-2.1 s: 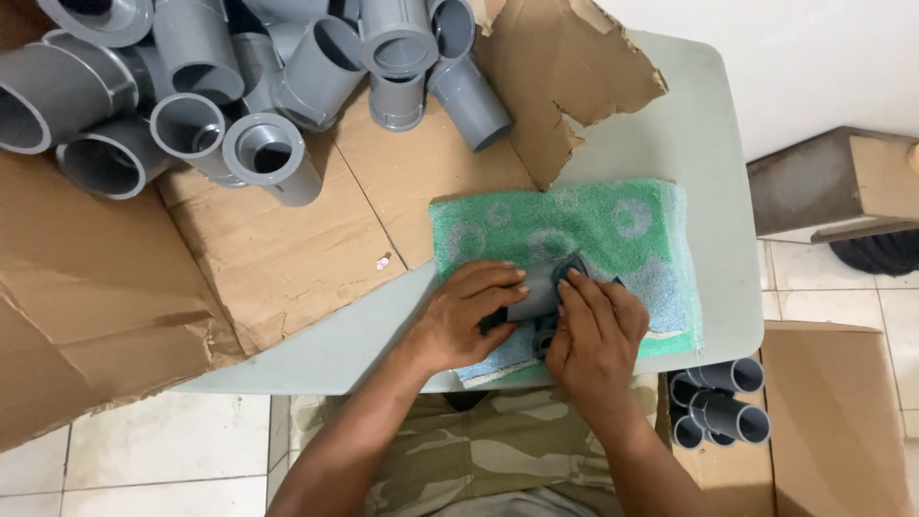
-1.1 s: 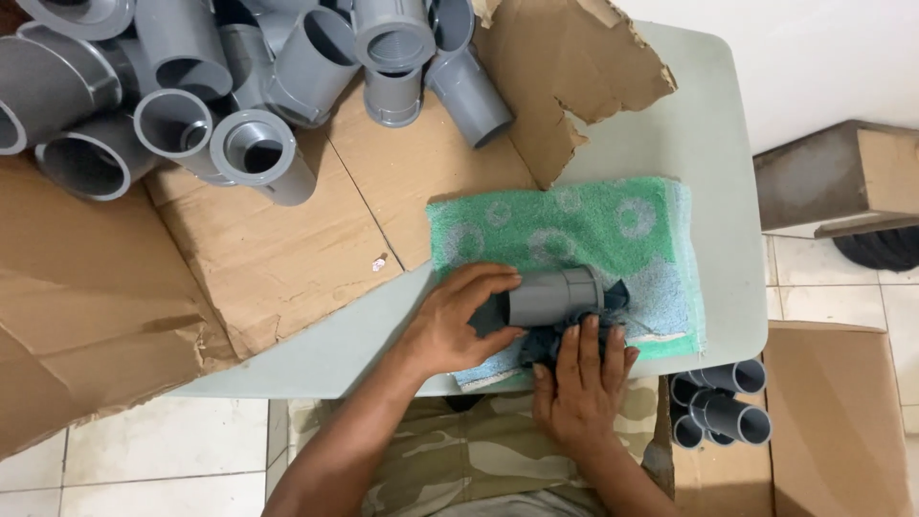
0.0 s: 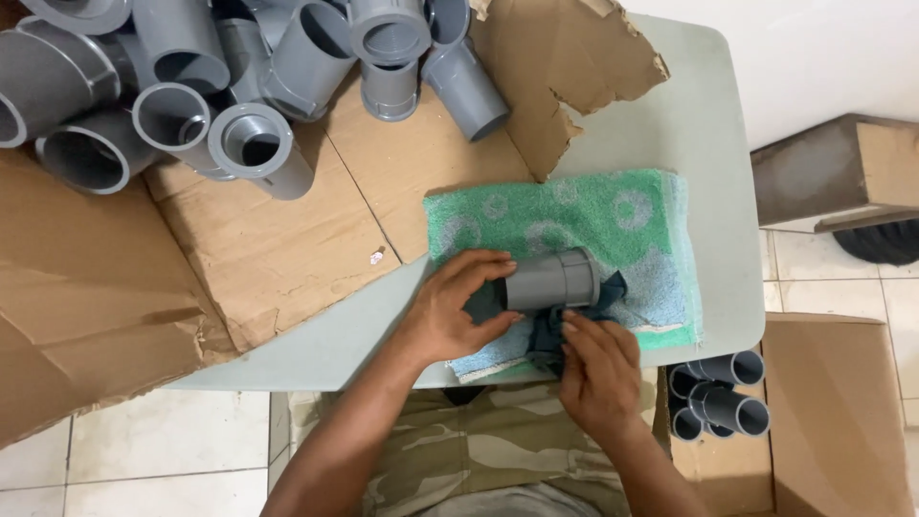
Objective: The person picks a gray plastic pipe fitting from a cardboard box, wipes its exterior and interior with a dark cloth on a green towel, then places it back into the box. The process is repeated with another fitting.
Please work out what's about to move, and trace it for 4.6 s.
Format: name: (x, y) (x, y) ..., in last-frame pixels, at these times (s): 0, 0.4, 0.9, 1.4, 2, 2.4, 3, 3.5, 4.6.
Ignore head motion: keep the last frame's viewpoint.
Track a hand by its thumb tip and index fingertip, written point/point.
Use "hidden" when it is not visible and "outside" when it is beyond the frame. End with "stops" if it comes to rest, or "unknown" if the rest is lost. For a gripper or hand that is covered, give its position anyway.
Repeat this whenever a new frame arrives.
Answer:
dark cloth: (563, 329) (572, 287) (559, 300) (564, 310) (563, 278) (560, 317) (563, 293) (565, 285) (573, 315)
left hand: (517, 315)/(515, 269) (515, 321)/(518, 281) (516, 316)/(521, 299) (524, 318)/(526, 279) (514, 322)/(507, 272) (527, 320)/(516, 289) (519, 318)/(522, 293) (518, 326)/(511, 276) (533, 324)/(528, 296)
right hand: (567, 341)/(562, 327) (529, 318)/(552, 272) (575, 295)/(561, 266) (555, 313)/(561, 301) (509, 302)/(540, 243) (514, 360)/(563, 315) (504, 340)/(539, 275) (525, 293)/(530, 258) (577, 326)/(573, 309)

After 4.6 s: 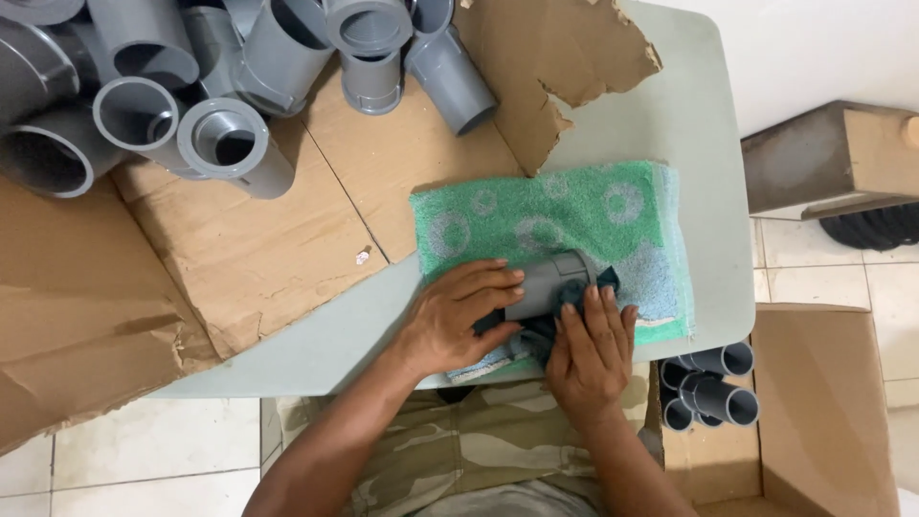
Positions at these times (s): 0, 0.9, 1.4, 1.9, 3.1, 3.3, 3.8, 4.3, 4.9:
dark cloth: (564, 314) (559, 300) (563, 292) (550, 320) (553, 315) (552, 319) (545, 314) (549, 315) (555, 322)
left hand: (524, 325)/(519, 296) (519, 325)/(512, 282) (517, 321)/(511, 307) (519, 328)/(513, 302) (507, 330)/(509, 268) (520, 322)/(515, 285) (513, 316)/(515, 280) (521, 321)/(522, 304) (523, 322)/(522, 289)
right hand: (568, 326)/(564, 308) (534, 333)/(541, 291) (527, 317)/(559, 264) (520, 363)/(562, 309) (499, 368)/(523, 306) (516, 358)/(556, 303) (514, 341)/(529, 315) (555, 333)/(528, 301) (551, 331)/(538, 313)

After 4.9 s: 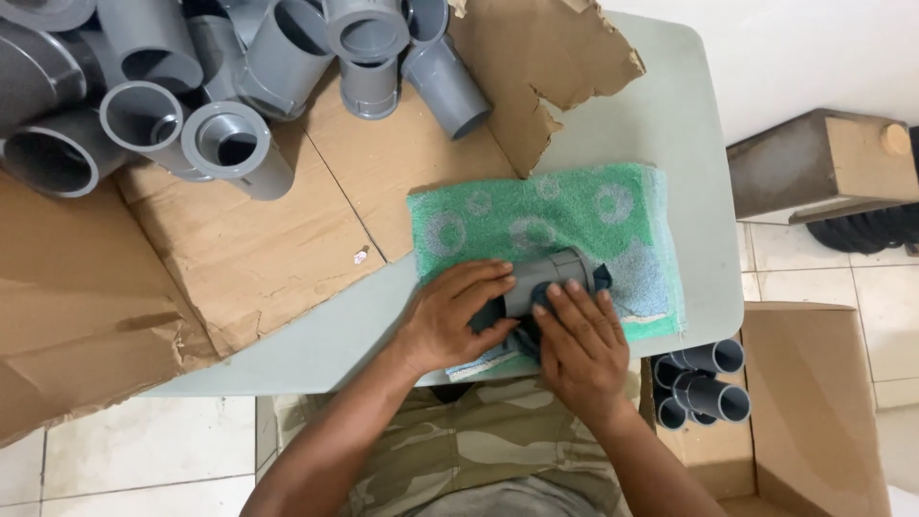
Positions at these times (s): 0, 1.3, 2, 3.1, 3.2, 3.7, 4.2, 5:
left hand: (517, 316)/(515, 283) (512, 322)/(512, 273) (518, 315)/(528, 300) (510, 325)/(504, 295) (508, 324)/(503, 287) (520, 321)/(504, 291) (515, 316)/(511, 283) (512, 314)/(509, 298)
right hand: (544, 325)/(531, 307) (528, 313)/(522, 283) (542, 315)/(556, 274) (508, 329)/(514, 282) (519, 334)/(516, 297) (537, 321)/(537, 285) (575, 308)/(559, 285) (531, 308)/(549, 263)

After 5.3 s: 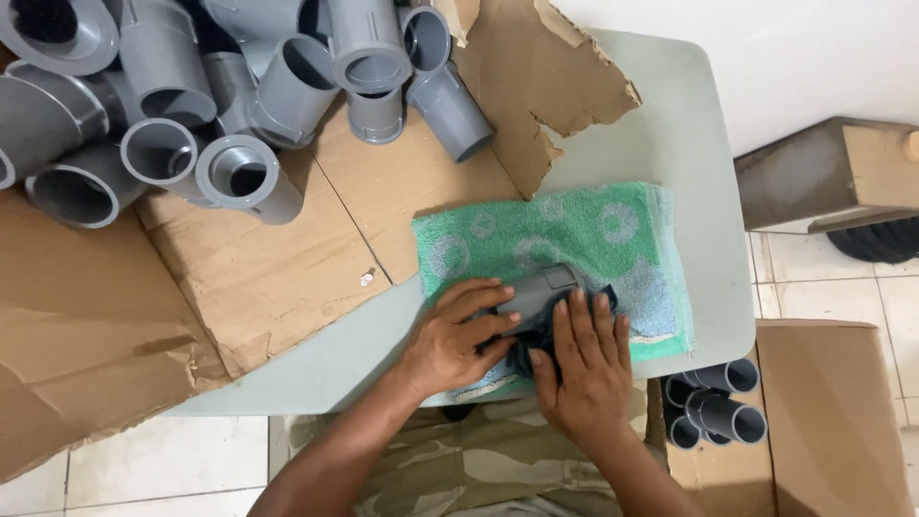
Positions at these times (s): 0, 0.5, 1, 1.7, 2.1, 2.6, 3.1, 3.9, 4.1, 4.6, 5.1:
gray plastic pipe fitting: (538, 296) (533, 298) (525, 297) (545, 298) (538, 290) (541, 286) (535, 300) (537, 317) stops
dark cloth: (551, 329) (539, 318) (543, 330) (568, 348) (557, 339) (562, 351) (568, 348) (550, 349) stops
left hand: (515, 338)/(515, 322) (511, 333)/(502, 300) (502, 333)/(493, 298) (550, 327)/(552, 274) (535, 316)/(511, 246) (532, 306)/(510, 245) (538, 332)/(550, 319) (532, 352)/(524, 304) (543, 351)/(520, 310) (547, 363)/(541, 353) (526, 345)/(529, 344)
right hand: (537, 354)/(560, 305) (528, 321)/(539, 275) (546, 325)/(554, 289) (561, 328)/(588, 282) (536, 330)/(575, 283) (561, 328)/(577, 318) (570, 316)/(583, 309) (566, 359)/(571, 320) (561, 376)/(565, 337) (573, 362)/(567, 328) (558, 336)/(562, 325)

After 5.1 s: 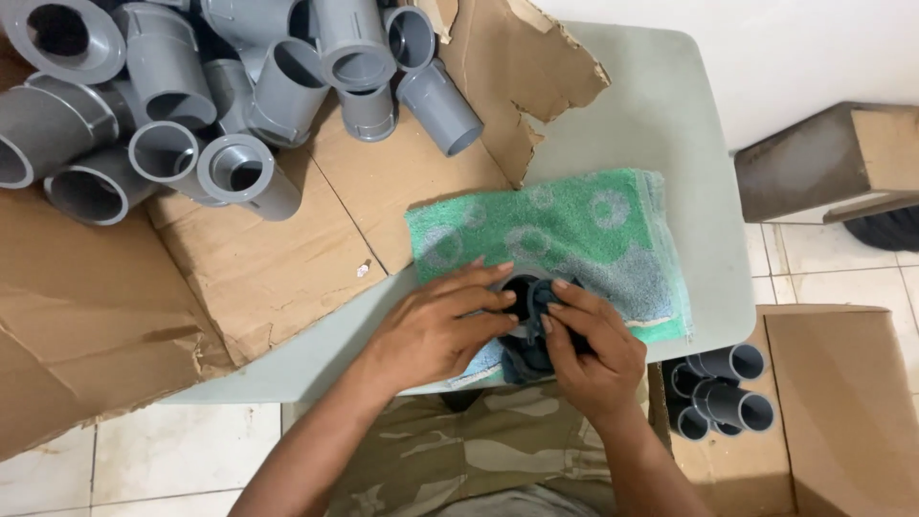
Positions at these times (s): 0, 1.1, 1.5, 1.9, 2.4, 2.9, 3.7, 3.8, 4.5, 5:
left hand: (511, 324)/(514, 324) (509, 335)/(518, 337) (501, 331)/(514, 339) (506, 339)/(528, 340) (499, 337)/(521, 338) (497, 345)/(527, 339) (498, 326)/(506, 326) (488, 329)/(507, 335) (485, 333)/(512, 332) (510, 331)/(522, 321)
right hand: (546, 317)/(549, 306) (551, 317)/(552, 300) (551, 315)/(547, 302) (551, 313)/(549, 306) (549, 318)/(545, 312) (550, 320)/(552, 314) (543, 329)/(544, 321) (540, 330)/(541, 324) (539, 321)/(537, 313) (534, 320)/(537, 314)

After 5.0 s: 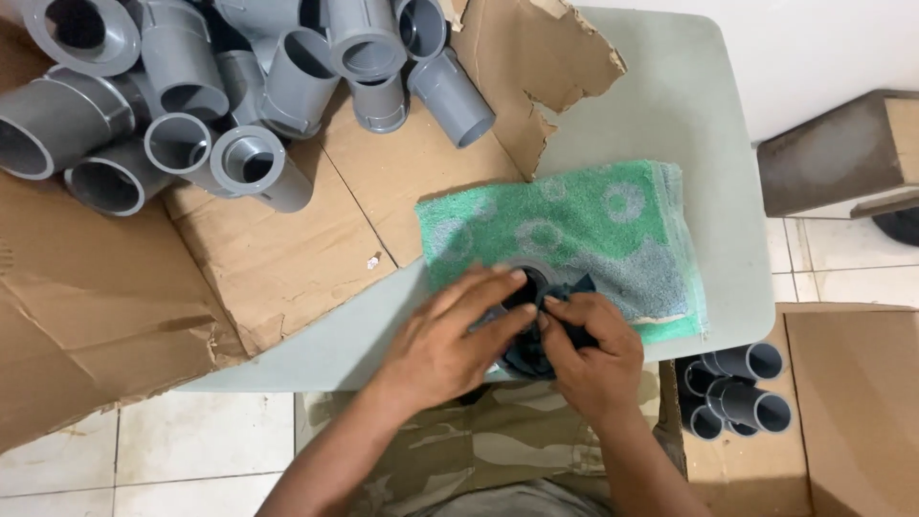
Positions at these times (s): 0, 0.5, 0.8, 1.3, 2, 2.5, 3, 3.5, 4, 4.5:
dark cloth: (544, 329) (549, 319) (539, 327) (551, 325) (534, 330) (544, 321) (556, 321) (529, 311) stops
left hand: (521, 324)/(533, 313) (522, 324)/(525, 317) (516, 333)/(525, 316) (521, 328)/(523, 316) (524, 319)/(530, 324) (523, 321)/(523, 323) (523, 332)/(514, 312) (507, 316)/(490, 266) (502, 324)/(478, 297) (496, 323)/(497, 297)
right hand: (545, 313)/(549, 307) (543, 319)/(546, 314) (548, 314)/(549, 308) (541, 322)/(543, 318) (547, 310)/(550, 301) (538, 324)/(535, 316) (589, 287)/(603, 260) (562, 298)/(556, 261) (535, 322)/(556, 291) (515, 331)/(520, 287)

